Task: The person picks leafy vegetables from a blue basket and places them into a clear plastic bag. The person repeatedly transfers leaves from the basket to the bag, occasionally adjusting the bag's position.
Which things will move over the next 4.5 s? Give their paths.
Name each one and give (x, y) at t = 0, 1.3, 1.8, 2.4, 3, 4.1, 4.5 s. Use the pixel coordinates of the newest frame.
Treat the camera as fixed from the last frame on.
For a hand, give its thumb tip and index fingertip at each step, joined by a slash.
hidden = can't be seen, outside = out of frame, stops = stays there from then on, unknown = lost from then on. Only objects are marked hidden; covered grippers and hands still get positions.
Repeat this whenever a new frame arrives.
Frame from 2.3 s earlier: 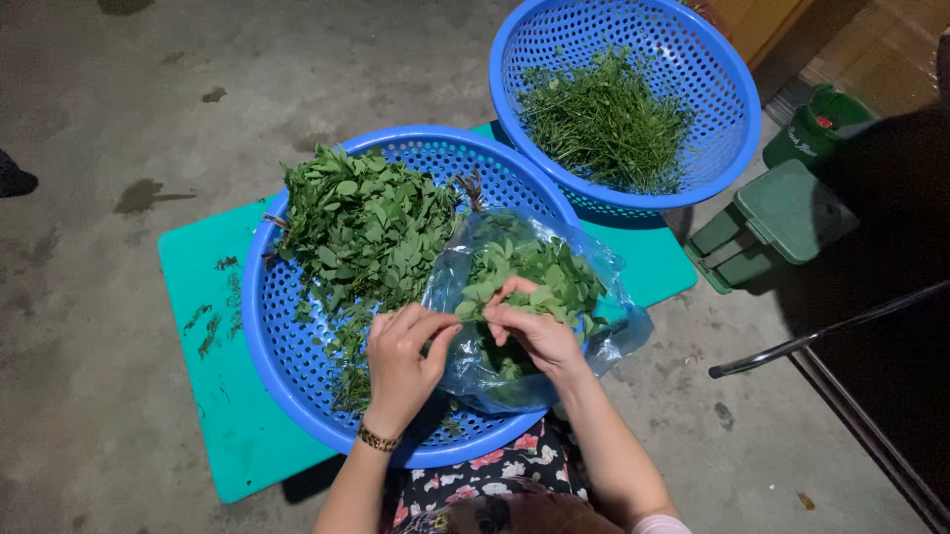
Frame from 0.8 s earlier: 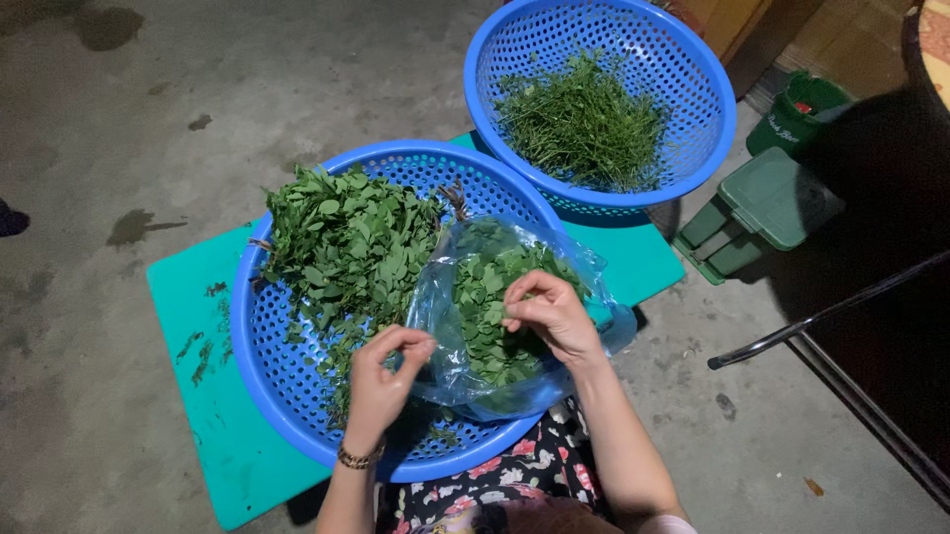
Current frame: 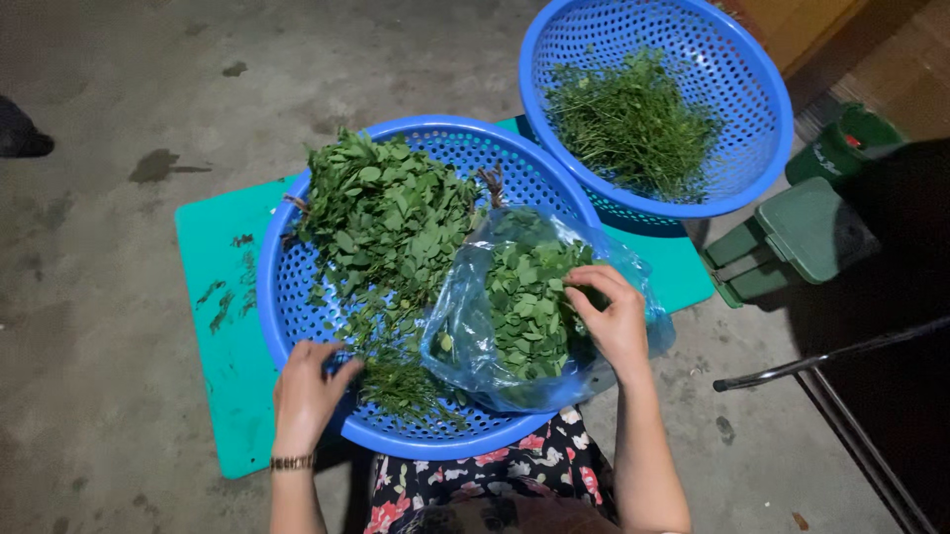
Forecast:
leafy green sprig: hidden (411, 241) (497, 277) (485, 282) (487, 307) (343, 315) (353, 372)
left hand: (355, 366)/(338, 352) (369, 289)/(370, 283) (437, 322)/(445, 313) (409, 319)/(430, 310) (438, 311)/(436, 310) (299, 314)/(293, 312) (316, 376)/(315, 373)
right hand: (570, 290)/(572, 278) (546, 295)/(547, 287) (472, 329)/(484, 316) (545, 322)/(548, 314) (530, 313)/(524, 285) (576, 279)/(574, 277) (566, 284)/(562, 272)

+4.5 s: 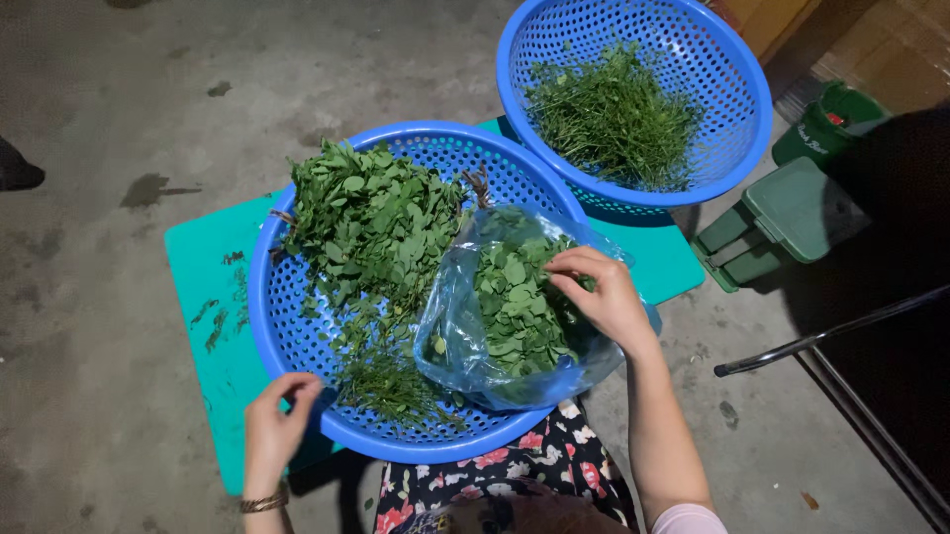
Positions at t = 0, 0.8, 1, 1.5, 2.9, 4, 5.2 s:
leafy green sprig: hidden (408, 281) (403, 282) (492, 311) (396, 378) hidden hidden
leafy green sprig: hidden hidden hidden hidden hidden (376, 241) (393, 315)
left hand: (313, 386)/(313, 382) (394, 307)/(380, 304) (387, 307)/(380, 306) (451, 329)/(443, 323) (376, 369)/(362, 371) (357, 304)/(359, 295) (363, 314)/(369, 310)
right hand: (554, 280)/(551, 268) (550, 306)/(543, 280) (545, 315)/(543, 288) (493, 317)/(493, 294) (551, 300)/(548, 283) (522, 309)/(525, 298) (561, 297)/(563, 291)

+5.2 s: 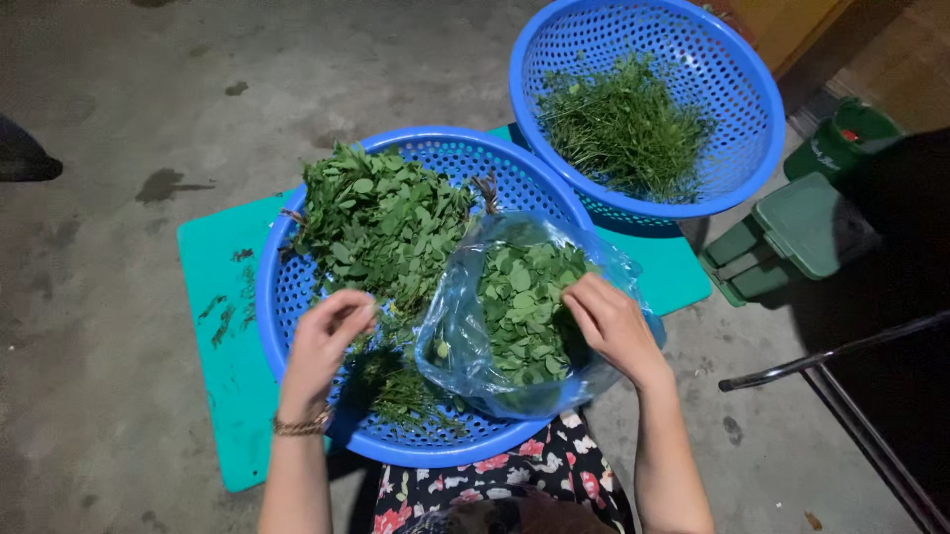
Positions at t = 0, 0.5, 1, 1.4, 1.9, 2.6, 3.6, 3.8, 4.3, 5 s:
leafy green sprig: hidden hidden (416, 275) (390, 270) (390, 268) (385, 297) hidden hidden hidden hidden
leafy green sprig: hidden hidden hidden hidden hidden hidden (361, 300) (357, 277) (370, 262) (483, 309)
left hand: (369, 310)/(375, 307) (349, 381)/(340, 359) (404, 296)/(394, 293) (356, 282)/(353, 283) (355, 288)/(354, 287) (346, 300)/(351, 285) (335, 316)/(332, 315) (332, 298)/(329, 296) (357, 298)/(361, 289) (450, 319)/(448, 313)
right hand: (566, 300)/(567, 293) (560, 306)/(563, 295) (558, 324)/(546, 311) (552, 319)/(540, 306) (553, 322)/(540, 307) (550, 325)/(537, 311) (544, 323)/(530, 311) (546, 323)/(532, 311) (529, 313)/(516, 299) (462, 323)/(468, 311)

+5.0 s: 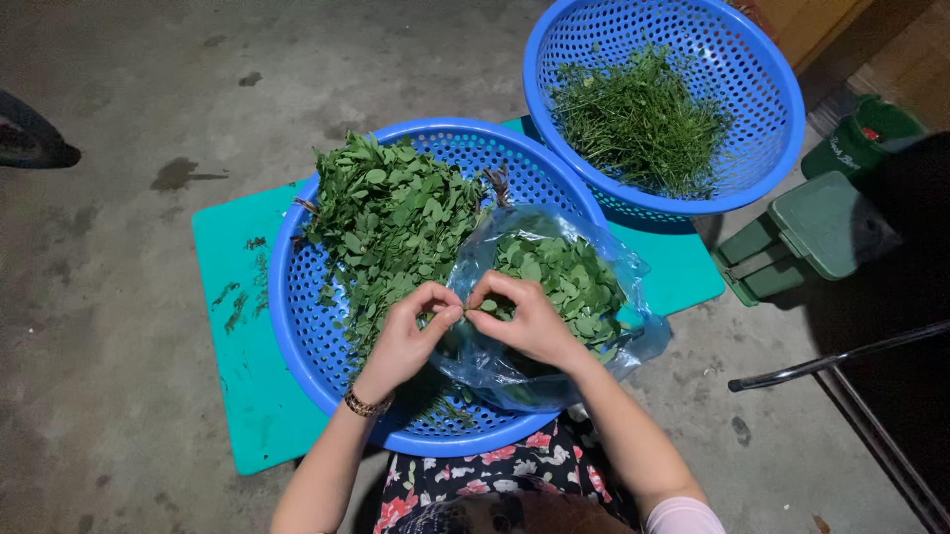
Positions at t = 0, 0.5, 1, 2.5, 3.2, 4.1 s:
leafy green sprig: (493, 303) (468, 302) (404, 355) hidden hidden hidden
leafy green sprig: hidden hidden hidden (529, 291) (511, 281) (390, 364)
left hand: (460, 312)/(458, 306) (433, 302)/(432, 298) (377, 347)/(372, 344) (504, 297)/(498, 298) (458, 295)/(453, 294) (359, 360)/(358, 356)
right hand: (473, 316)/(479, 304) (534, 322)/(531, 314) (541, 303)/(543, 297) (519, 311)/(525, 306) (564, 301)/(567, 293) (572, 288)/(569, 281)

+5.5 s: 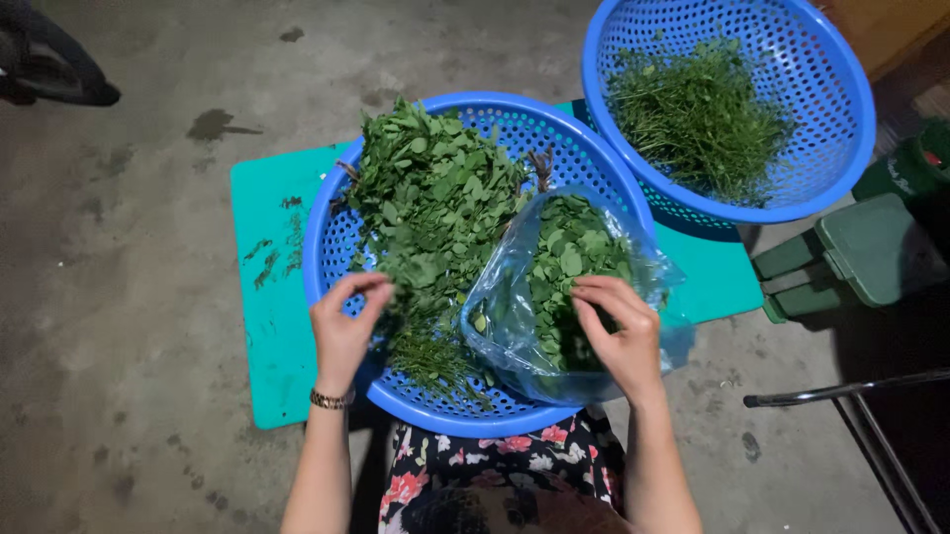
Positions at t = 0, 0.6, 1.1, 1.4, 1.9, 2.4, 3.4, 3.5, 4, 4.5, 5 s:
leafy green sprig: (416, 267) (524, 310) (485, 309) (445, 354) hidden hidden hidden hidden hidden hidden hidden
leafy green sprig: hidden hidden hidden hidden hidden hidden hidden hidden (397, 277) (404, 257) (515, 316)
left hand: (388, 284)/(383, 274) (481, 322)/(479, 317) (453, 309)/(450, 305) (422, 347)/(421, 340) (365, 303)/(361, 293) (381, 281)/(379, 261) (382, 282)/(373, 279) (385, 305)/(368, 301) (364, 296)/(359, 292) (371, 287)/(375, 281) (484, 322)/(478, 322)
right hand: (576, 299)/(575, 288) (510, 329)/(514, 320) (581, 293)/(586, 269) (590, 299)/(594, 271) (589, 294)/(589, 279) (591, 296)/(592, 288) (573, 300)/(572, 290) (584, 292)/(584, 283) (585, 297)/(590, 278) (573, 296)/(574, 285) (502, 326)/(495, 293)

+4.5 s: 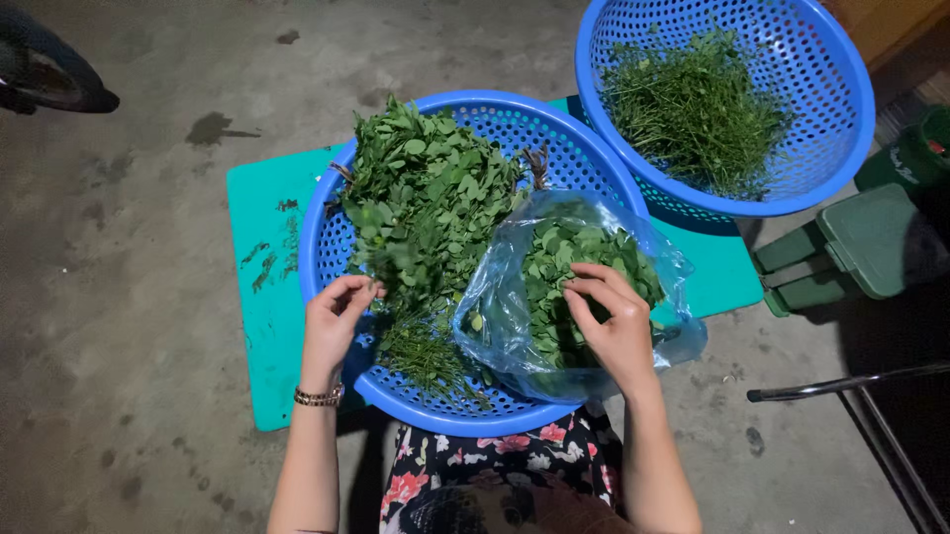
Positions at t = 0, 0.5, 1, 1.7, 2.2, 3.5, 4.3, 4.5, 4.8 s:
leafy green sprig: (401, 260) (511, 315) (542, 314) (558, 298) (553, 299) (542, 278) (542, 289) (512, 288) (396, 333)
left hand: (369, 290)/(372, 284) (480, 323)/(475, 323) (501, 319)/(497, 317) (520, 297)/(514, 294) (523, 304)/(520, 303) (501, 274)/(499, 270) (511, 303)/(510, 298) (479, 291)/(477, 287) (363, 332)/(360, 323)
right hand: (569, 295)/(570, 283) (498, 326)/(491, 293) (551, 331)/(562, 311) (584, 307)/(585, 260) (562, 314)/(551, 286) (567, 287)/(567, 275) (556, 284)/(561, 275) (592, 269)/(597, 262) (615, 289)/(623, 263)

